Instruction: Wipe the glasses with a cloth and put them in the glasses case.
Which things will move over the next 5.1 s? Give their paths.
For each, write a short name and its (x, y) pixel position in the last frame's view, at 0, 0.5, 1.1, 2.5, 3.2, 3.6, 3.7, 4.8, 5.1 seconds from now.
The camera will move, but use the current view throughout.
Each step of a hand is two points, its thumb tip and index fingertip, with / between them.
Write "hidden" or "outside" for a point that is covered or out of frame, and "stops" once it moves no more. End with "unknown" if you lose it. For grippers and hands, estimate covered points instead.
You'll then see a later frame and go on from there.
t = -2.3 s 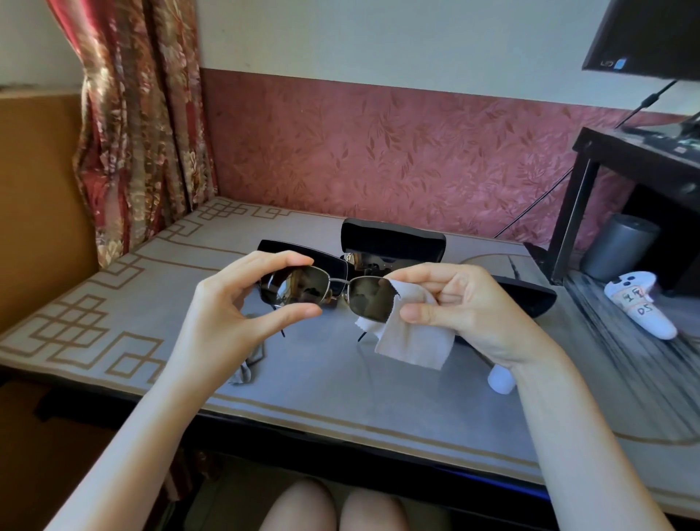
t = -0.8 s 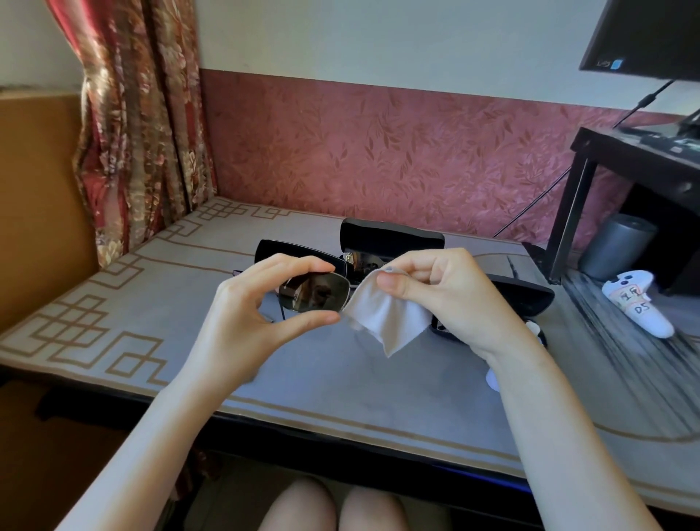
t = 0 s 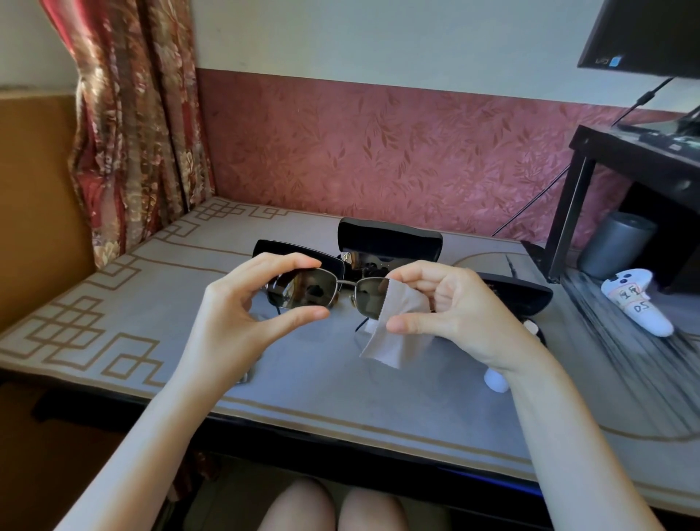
metal-framed sunglasses: (345, 289) (341, 287) (346, 289) (347, 290) (334, 297) (316, 297) (314, 297) (350, 292) (385, 297)
light gray cleaning cloth: (398, 323) (384, 324) (420, 320) (391, 306) (379, 318) (357, 311) (354, 311) (344, 295) (331, 307)
left hand: (326, 314)/(321, 264) (329, 312)/(323, 260) (324, 313)/(323, 259) (343, 316)/(340, 266) (339, 323)/(334, 274) (343, 328)/(333, 253) (344, 331)/(338, 245) (329, 324)/(318, 267) (339, 298)/(306, 265)
right hand: (389, 329)/(381, 288) (359, 309)/(362, 288) (414, 316)/(390, 279) (373, 295)/(360, 268) (357, 292)/(366, 294) (336, 288)/(333, 292) (330, 293)/(329, 290) (384, 319)/(381, 266) (373, 325)/(370, 271)

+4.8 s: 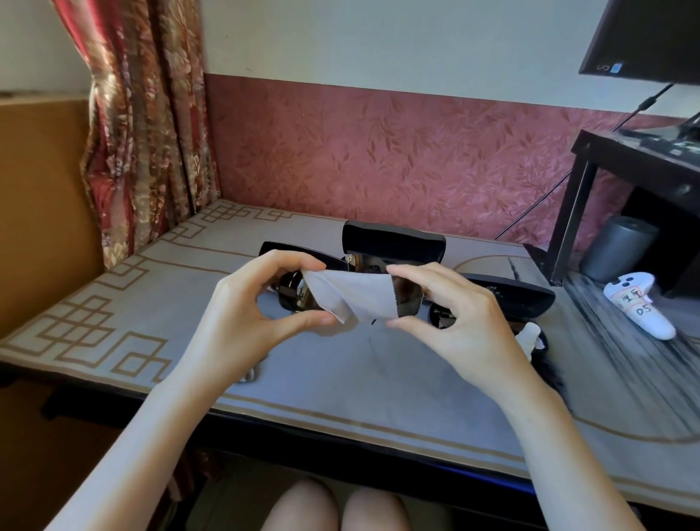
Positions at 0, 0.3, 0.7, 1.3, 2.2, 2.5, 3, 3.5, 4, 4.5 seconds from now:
metal-framed sunglasses: (355, 292) (391, 298) (356, 294) (378, 298) (385, 296) (367, 286) (356, 285) (366, 295) (391, 297) (363, 290)
light gray cleaning cloth: (350, 296) (338, 307) (312, 309) (328, 305) (331, 305) (322, 296) (293, 308) (326, 316) (335, 308) (311, 312)
left hand: (336, 323)/(325, 268) (346, 298)/(314, 265) (310, 271)/(329, 271) (340, 268)/(335, 288) (353, 283)/(345, 289) (330, 254)/(336, 284) (304, 299)/(316, 272) (344, 313)/(344, 300) (351, 287)/(346, 290) (323, 322)/(345, 289)

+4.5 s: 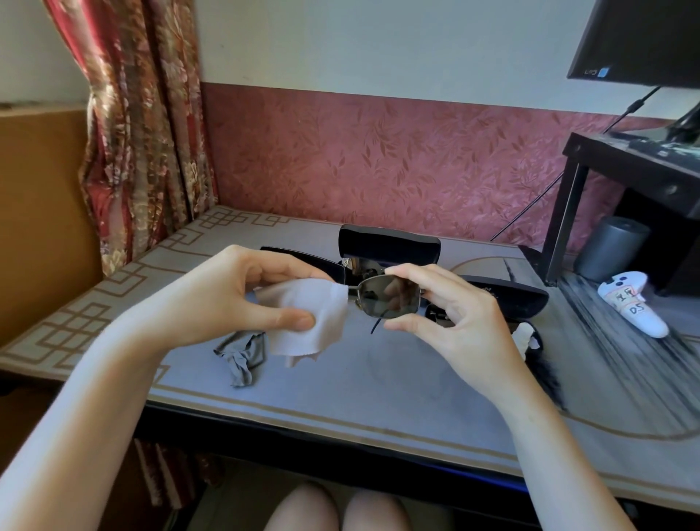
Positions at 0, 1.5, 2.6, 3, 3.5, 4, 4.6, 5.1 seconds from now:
metal-framed sunglasses: (357, 293) (373, 301) (368, 297) (388, 300) (359, 288) (360, 292) (362, 291) (370, 293)
light gray cleaning cloth: (306, 315) (325, 311) (325, 305) (332, 308) (305, 296) (290, 313) (317, 308) (325, 308)
left hand: (317, 325)/(339, 292) (341, 285)/(340, 297) (335, 272)/(340, 293) (341, 281)/(342, 290) (303, 270)/(319, 281) (290, 301)/(320, 274) (328, 320)/(324, 282) (360, 316)/(347, 281)
right hand: (381, 322)/(380, 275) (381, 327)/(379, 280) (383, 323)/(382, 275) (381, 323)/(381, 275) (391, 318)/(393, 273) stops

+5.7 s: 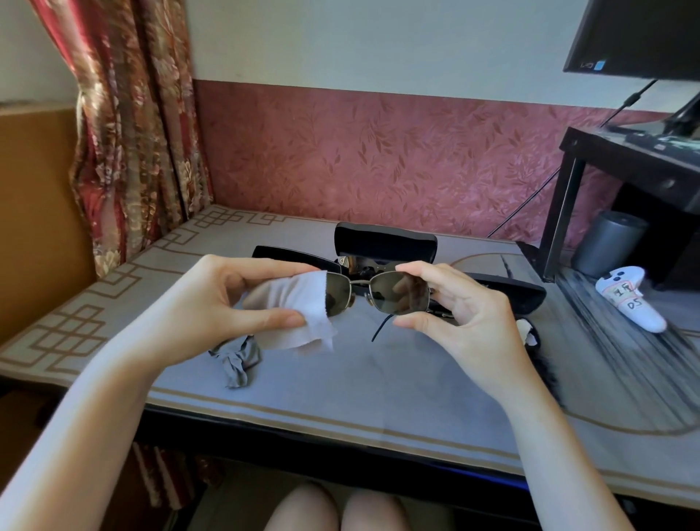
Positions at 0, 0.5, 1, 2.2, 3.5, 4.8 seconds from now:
metal-framed sunglasses: (360, 288) (365, 299) (365, 298) (369, 300) (378, 278) (347, 287)
light gray cleaning cloth: (290, 311) (321, 317) (324, 313) (321, 320) (334, 371) (334, 371)
left hand: (310, 329)/(329, 267) (344, 308)/(336, 303) (341, 292)/(347, 297) (334, 305)/(333, 307) (333, 345)/(331, 319) (269, 282)/(291, 273)
right hand: (392, 319)/(394, 269) (381, 327)/(380, 280) (384, 327)/(383, 281) (385, 325)/(387, 276) (405, 313)/(414, 265) (371, 320)/(382, 272)

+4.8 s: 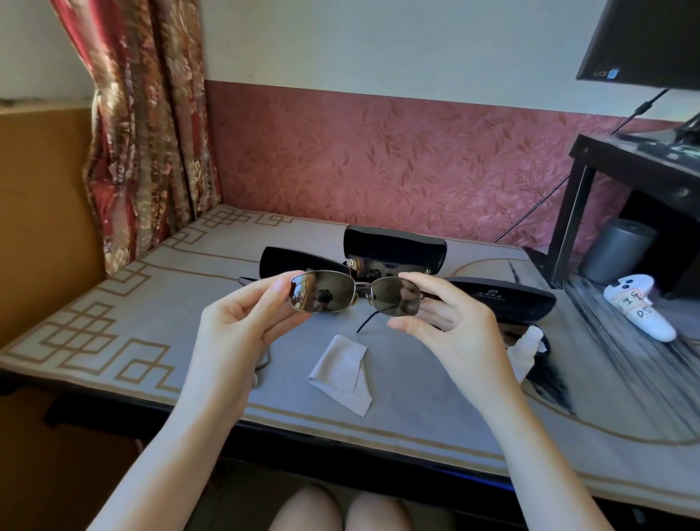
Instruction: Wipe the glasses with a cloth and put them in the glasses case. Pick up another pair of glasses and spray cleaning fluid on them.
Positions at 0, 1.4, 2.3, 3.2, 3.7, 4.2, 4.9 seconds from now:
metal-framed sunglasses: (362, 290) (283, 255) (253, 287) (263, 284) (266, 288) (275, 286) (275, 287)
black glasses case: (295, 269) (295, 269) (278, 286) (274, 283) (278, 283) (284, 282) (284, 268)
left hand: (285, 284)/(305, 275) (260, 276)/(249, 261) (254, 313)/(245, 279) (261, 314)/(254, 281) (262, 314)/(253, 291) (269, 312)/(257, 290) (301, 297)/(297, 275)
right hand: (385, 324)/(396, 276) (328, 289)/(334, 261) (316, 318)/(327, 296) (344, 303)/(333, 294) (346, 301)/(335, 294) (351, 301)/(344, 294) (395, 269)/(390, 253)

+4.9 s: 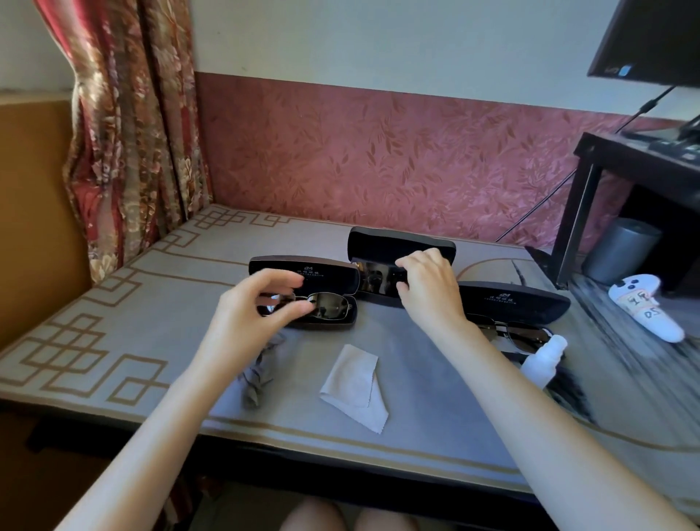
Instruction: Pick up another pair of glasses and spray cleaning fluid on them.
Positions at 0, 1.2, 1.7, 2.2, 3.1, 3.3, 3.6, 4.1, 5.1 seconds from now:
large black sunglasses: (393, 279) (402, 293) (421, 323) (419, 332) (404, 321) (406, 323) (426, 325) (446, 336) (545, 387)
small white spray bottle: (542, 363) (542, 363) (542, 363) (542, 363) (542, 363) (542, 363) (542, 363) (542, 363) (489, 365)
left hand: (309, 306)/(304, 283) (378, 329)/(363, 250) (374, 365)/(363, 286) (372, 367)/(359, 291) (342, 354)/(315, 274) (333, 344)/(320, 277) (332, 337)/(317, 259) (355, 366)/(331, 272) (375, 378)/(344, 276)
right hand: (403, 273)/(397, 256) (403, 294)/(398, 286) (398, 315)/(393, 311) (395, 319)/(388, 315) (418, 342)/(417, 281) (428, 337)/(417, 279) (427, 334)/(420, 271) (428, 348)/(427, 271) (482, 345)/(461, 298)

